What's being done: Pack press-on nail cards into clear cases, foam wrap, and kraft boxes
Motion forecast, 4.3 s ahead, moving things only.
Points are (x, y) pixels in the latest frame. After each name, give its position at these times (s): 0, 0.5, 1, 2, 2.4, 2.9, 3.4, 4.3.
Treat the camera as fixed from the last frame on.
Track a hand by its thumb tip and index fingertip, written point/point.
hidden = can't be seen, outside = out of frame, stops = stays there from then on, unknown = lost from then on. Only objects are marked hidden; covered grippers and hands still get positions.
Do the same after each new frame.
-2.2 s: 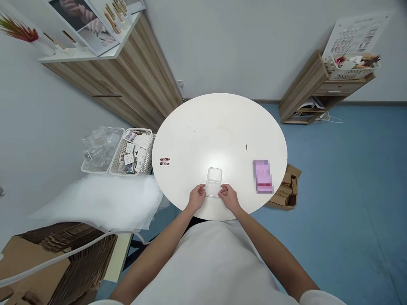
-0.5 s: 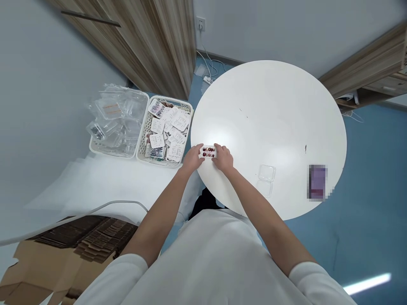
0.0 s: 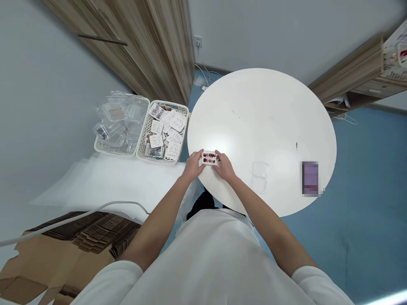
clear hinged plastic case: (259, 176) (259, 176) (259, 176) (258, 177) (264, 187) (276, 195) (281, 201) (278, 202)
card of dark red press-on nails: (209, 158) (255, 197) (265, 191) (260, 186) (267, 195) (280, 205) (285, 206) (281, 205)
left hand: (205, 165)/(204, 150) (244, 201)/(249, 186) (254, 195)/(258, 182) (250, 193)/(249, 184) (260, 196)/(256, 190) (274, 208)/(268, 198) (275, 207)/(268, 198) (275, 205)/(272, 203)
right hand: (214, 166)/(215, 151) (256, 204)/(259, 187) (264, 198)/(266, 184) (266, 193)/(266, 179) (272, 198)/(270, 185) (288, 194)/(283, 186) (299, 200)/(295, 195) (290, 204)/(286, 189)

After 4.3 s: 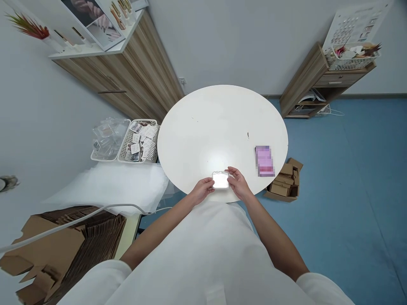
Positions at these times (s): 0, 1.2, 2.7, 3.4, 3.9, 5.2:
clear hinged plastic case: (221, 180) (193, 169) (168, 149) stops
card of dark red press-on nails: (221, 180) (194, 169) (168, 149) stops
white foam wrap sheet: hidden hidden hidden (152, 185) (152, 185) (149, 176)
left hand: (215, 182)/(216, 182) (188, 174)/(186, 166) (163, 165)/(159, 156) (149, 205)/(149, 201) (136, 201)/(131, 194) (132, 192)/(131, 188)
right hand: (228, 179)/(228, 168) (196, 173)/(201, 164) (168, 164)/(176, 155) (155, 195)/(156, 190) (124, 190)/(131, 185) (139, 182)/(139, 175)

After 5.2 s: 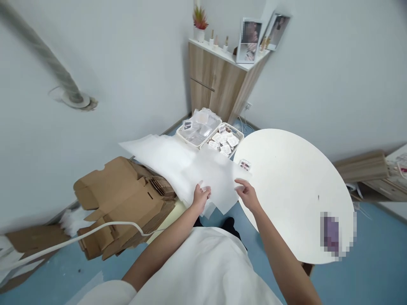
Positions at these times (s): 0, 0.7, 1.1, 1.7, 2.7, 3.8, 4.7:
clear hinged plastic case: (245, 165) (245, 165) (245, 165) (245, 165) (245, 165) (284, 215) (283, 215)
card of dark red press-on nails: (245, 165) (245, 165) (245, 165) (245, 165) (245, 165) (284, 215) (283, 215)
white foam wrap sheet: (215, 178) (265, 200) (275, 200) (276, 199) (282, 203) stops
left hand: (210, 188)/(203, 181) (265, 195)/(263, 186) (268, 194)/(266, 188) (270, 217)/(270, 204) (239, 170)/(237, 161) (276, 219)/(281, 213) (271, 226)/(270, 224)
right hand: (237, 189)/(235, 181) (292, 233)/(293, 222) (298, 245)/(293, 235) (286, 227)/(288, 215) (256, 180)/(256, 175) (291, 229)/(287, 221) (288, 233)/(283, 234)

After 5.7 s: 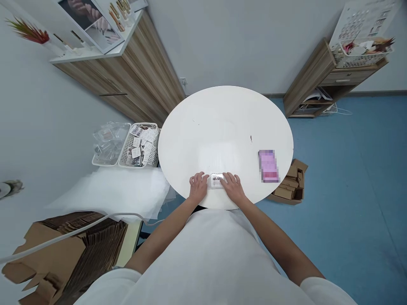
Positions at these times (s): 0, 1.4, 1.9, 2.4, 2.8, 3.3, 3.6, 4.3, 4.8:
white foam wrap sheet: (217, 168) (217, 172) (217, 175) (217, 175) (219, 176) (220, 175) (219, 174) (212, 172) (212, 174)
left hand: (203, 185)/(208, 178) (215, 186)/(216, 179) (213, 179)/(213, 176) (215, 190)/(217, 180) (219, 193)/(217, 176) (219, 199)/(220, 180) unknown
right hand: (228, 184)/(221, 182) (224, 183)/(223, 182) (226, 178)/(225, 175) (223, 189)/(222, 182) (226, 189)/(233, 177) (229, 180)/(235, 174) (230, 180)/(238, 172) (221, 180)/(219, 178) (220, 186)/(216, 173)

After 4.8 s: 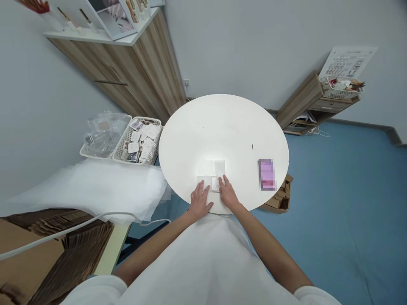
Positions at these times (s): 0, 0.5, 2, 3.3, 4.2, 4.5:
white foam wrap sheet: (213, 178) (199, 178) (201, 180) (205, 184) (198, 177) (178, 159)
left hand: (210, 203)/(207, 188) (191, 185)/(189, 179) (199, 201)/(203, 184) (196, 185)/(194, 182) (194, 183)/(191, 176) (174, 170)/(172, 162)
right hand: (220, 190)/(218, 178) (206, 191)/(205, 179) (207, 198)/(201, 184) (211, 187)/(217, 178) (201, 186)/(207, 175) (180, 167)/(186, 159)

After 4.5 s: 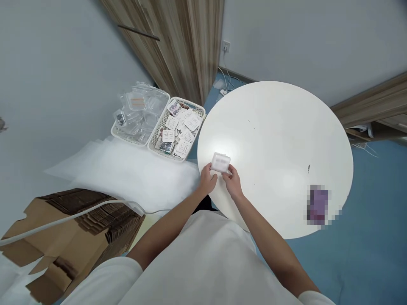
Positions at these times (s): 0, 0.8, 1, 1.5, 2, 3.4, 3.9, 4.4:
white foam wrap sheet: (221, 163) (214, 147) stops
flat kraft box blank: (57, 246) (57, 246) (57, 246) (57, 246) (57, 246) (53, 252) (41, 258) (11, 275)
left hand: (215, 175)/(212, 164) (210, 160)/(203, 147) (209, 167)/(203, 155) (196, 217)/(194, 207) (125, 267)/(122, 256) (90, 272)/(88, 257) (77, 275)/(90, 262) outside/(58, 287)
right hand: (225, 176)/(229, 164) (218, 161)/(223, 150) (222, 169)/(224, 160) (212, 210)/(213, 199) (153, 239)/(147, 225) (78, 240)/(85, 233) (75, 268)/(79, 255) (58, 290)/(70, 258)

